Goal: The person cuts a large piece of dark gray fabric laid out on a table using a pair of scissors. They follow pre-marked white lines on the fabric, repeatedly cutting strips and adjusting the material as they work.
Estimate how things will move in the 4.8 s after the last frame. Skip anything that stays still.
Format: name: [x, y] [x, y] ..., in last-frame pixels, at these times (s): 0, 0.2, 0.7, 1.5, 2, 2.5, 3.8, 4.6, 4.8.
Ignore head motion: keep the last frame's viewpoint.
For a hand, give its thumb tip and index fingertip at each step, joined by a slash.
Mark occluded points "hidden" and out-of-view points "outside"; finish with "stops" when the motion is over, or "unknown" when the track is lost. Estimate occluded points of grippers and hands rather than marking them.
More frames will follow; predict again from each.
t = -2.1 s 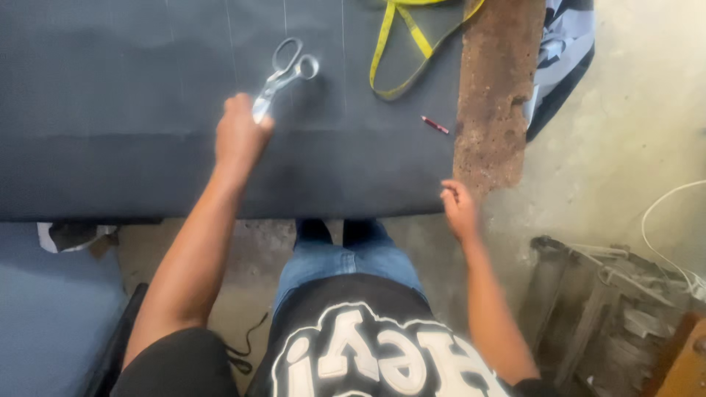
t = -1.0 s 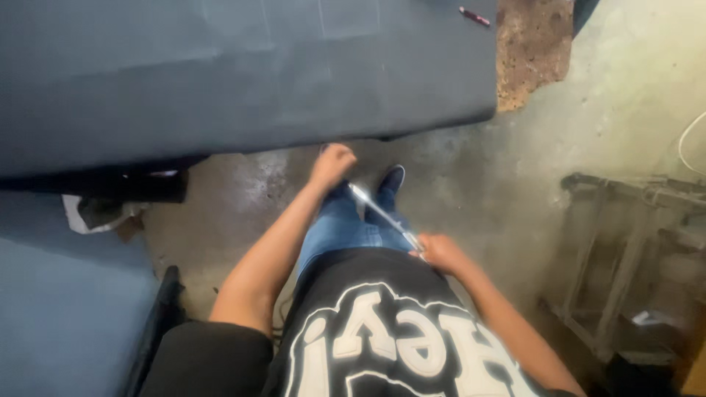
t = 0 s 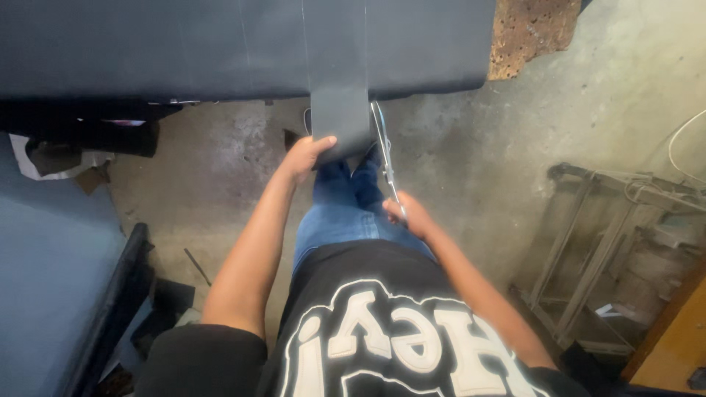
silver scissors: [388, 170] [379, 153] [371, 126] [371, 128] [371, 115] [370, 106] [370, 63] [371, 37] [369, 33]
dark gray fabric sheet: [254, 51] [255, 54] [262, 63] [267, 71] [267, 67] [267, 67] [268, 65] [266, 57] [256, 43]
left hand: [337, 138]/[336, 138] [334, 139]/[333, 140] [335, 140]/[334, 142] [334, 138]/[333, 140] [335, 138]/[334, 141] [332, 139]/[332, 143] [327, 138]/[328, 140] [330, 143]/[328, 145] [308, 121]/[305, 124]
right hand: [384, 203]/[388, 207] [371, 185]/[375, 189] [359, 163]/[363, 165] [362, 166]/[365, 170] [360, 155]/[361, 156] [366, 150]/[363, 149] [372, 102]/[367, 107] [361, 78]/[365, 88] [359, 71]/[367, 85]

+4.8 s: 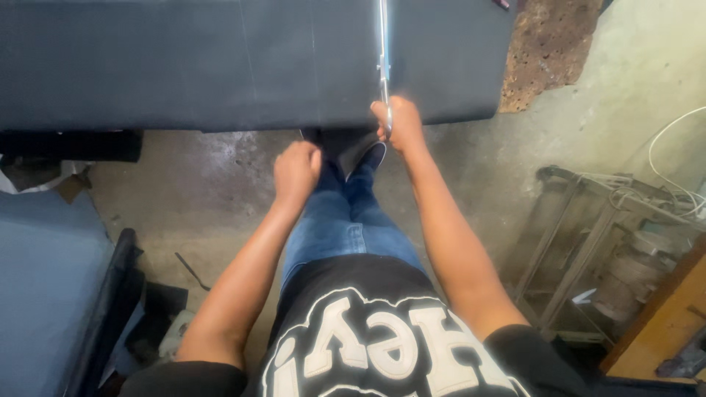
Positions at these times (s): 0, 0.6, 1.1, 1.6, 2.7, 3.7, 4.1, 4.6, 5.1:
silver scissors: [384, 66] [383, 61] [382, 40] [380, 4] outside outside outside outside outside
left hand: [319, 153]/[315, 154] [379, 128]/[390, 85] [378, 132]/[385, 92] [378, 130]/[384, 92] [376, 128]/[390, 86] [380, 123]/[393, 79] [381, 122]/[394, 77] stops
right hand: [372, 104]/[380, 118] [371, 104]/[375, 115] [367, 83]/[372, 96] [368, 53]/[374, 68] outside outside outside outside outside

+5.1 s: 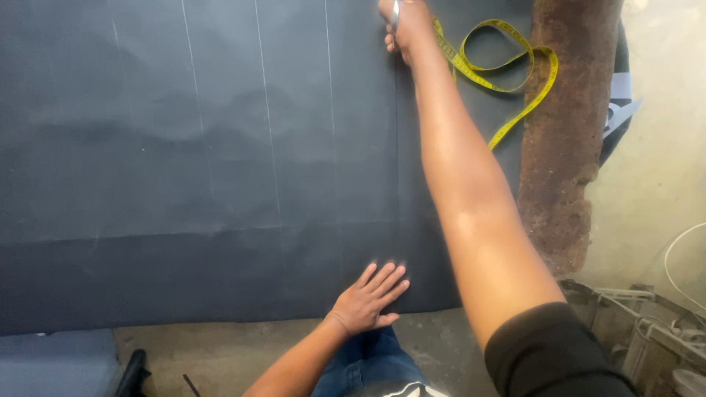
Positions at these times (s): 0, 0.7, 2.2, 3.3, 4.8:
silver scissors: [395, 11] [396, 3] [417, 352] [354, 333] [351, 329]
dark gray fabric sheet: [263, 161] [263, 161] [259, 248] [262, 281] [260, 270]
left hand: [398, 317]/[409, 282] [398, 316]/[408, 281] [316, 316]/[306, 310] [316, 353]/[315, 336] [313, 346]/[314, 332]
right hand: [385, 12]/[390, 12] [386, 7]/[391, 9] [413, 389]/[414, 386] [344, 364]/[348, 365] [339, 363]/[343, 366]

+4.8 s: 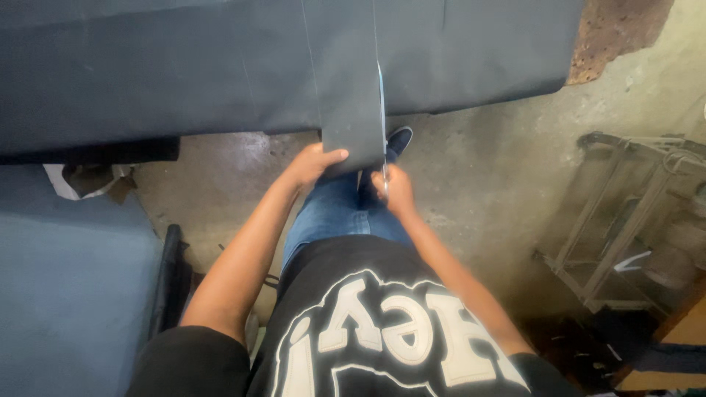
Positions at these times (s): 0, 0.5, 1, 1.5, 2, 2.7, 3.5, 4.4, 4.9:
silver scissors: [384, 141] [383, 125] [381, 98] [380, 76] [380, 70] [380, 39] [377, 11] outside outside
dark gray fabric sheet: [281, 68] [278, 54] [274, 54] [273, 52] [275, 52] [277, 52] outside stops
left hand: [346, 152]/[345, 146] [346, 154]/[345, 149] [345, 154]/[345, 149] [345, 156]/[345, 151] [346, 155]/[345, 152] [345, 155]/[344, 152] [349, 110]/[340, 110] [391, 106]/[382, 65] [390, 104]/[390, 57]
right hand: [373, 174]/[377, 179] [375, 164]/[378, 166] [379, 144]/[376, 141] [379, 118]/[378, 121] [379, 110]/[379, 115] [375, 82]/[380, 88] [368, 60]/[375, 73] [364, 35]/[372, 50] outside/[365, 7]

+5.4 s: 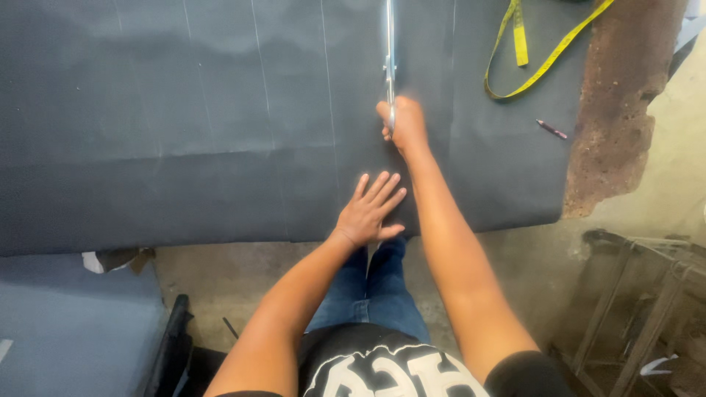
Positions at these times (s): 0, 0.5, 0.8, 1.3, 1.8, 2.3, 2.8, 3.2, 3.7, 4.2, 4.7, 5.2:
silver scissors: [390, 66] [391, 27] outside outside outside outside outside [396, 41] [412, 213] [408, 300] [366, 279] [359, 254]
dark gray fabric sheet: [287, 121] [287, 121] [287, 121] [287, 121] [287, 121] [287, 121] [287, 121] [287, 121] [287, 121] [285, 115] [293, 136] [300, 152]
left hand: [403, 229]/[406, 190] [403, 226]/[406, 190] [405, 226]/[407, 189] [406, 224]/[408, 187] [405, 222]/[408, 184] [406, 223]/[408, 184] [406, 221]/[408, 183] [403, 219]/[405, 188] [333, 241]/[321, 232] [318, 235]/[313, 227] [317, 258]/[318, 248] [316, 273]/[317, 262]
right hand: [381, 108]/[384, 116] [379, 70]/[384, 80] [383, 44]/[390, 53] outside/[388, 3] outside outside outside [385, 86]/[391, 104] [400, 247]/[408, 246] [405, 329]/[407, 332] [364, 317]/[365, 314] [349, 291]/[351, 287]

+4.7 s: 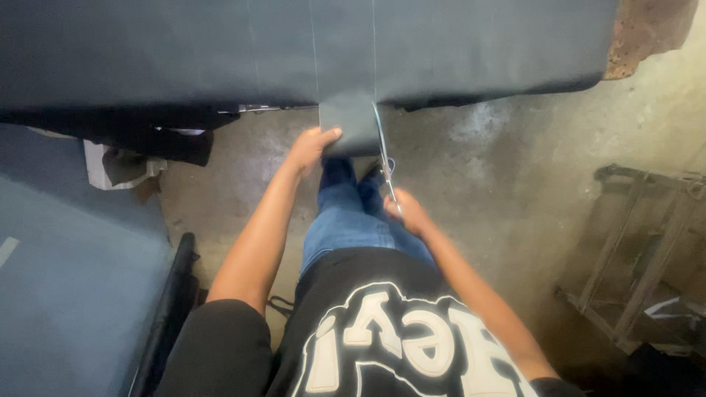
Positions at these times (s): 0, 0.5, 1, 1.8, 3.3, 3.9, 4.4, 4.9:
silver scissors: [386, 168] [379, 141] [379, 141] [378, 125] [379, 88] [378, 63] [378, 38] [376, 36]
dark gray fabric sheet: [303, 55] [309, 54] [310, 52] [309, 50] [310, 45] [309, 44] [308, 38] [306, 37]
left hand: [340, 130]/[339, 128] [341, 135]/[340, 134] [340, 136]/[339, 136] [340, 135]/[339, 137] [339, 138]/[338, 139] [338, 140]/[338, 140] [337, 140]/[337, 141] [333, 140]/[321, 132]
right hand: [384, 205]/[384, 204] [369, 178]/[370, 177] [366, 172]/[372, 178] [361, 153]/[370, 165] [356, 115]/[373, 134] [356, 89]/[373, 111] [354, 64]/[372, 90] [355, 67]/[373, 90]

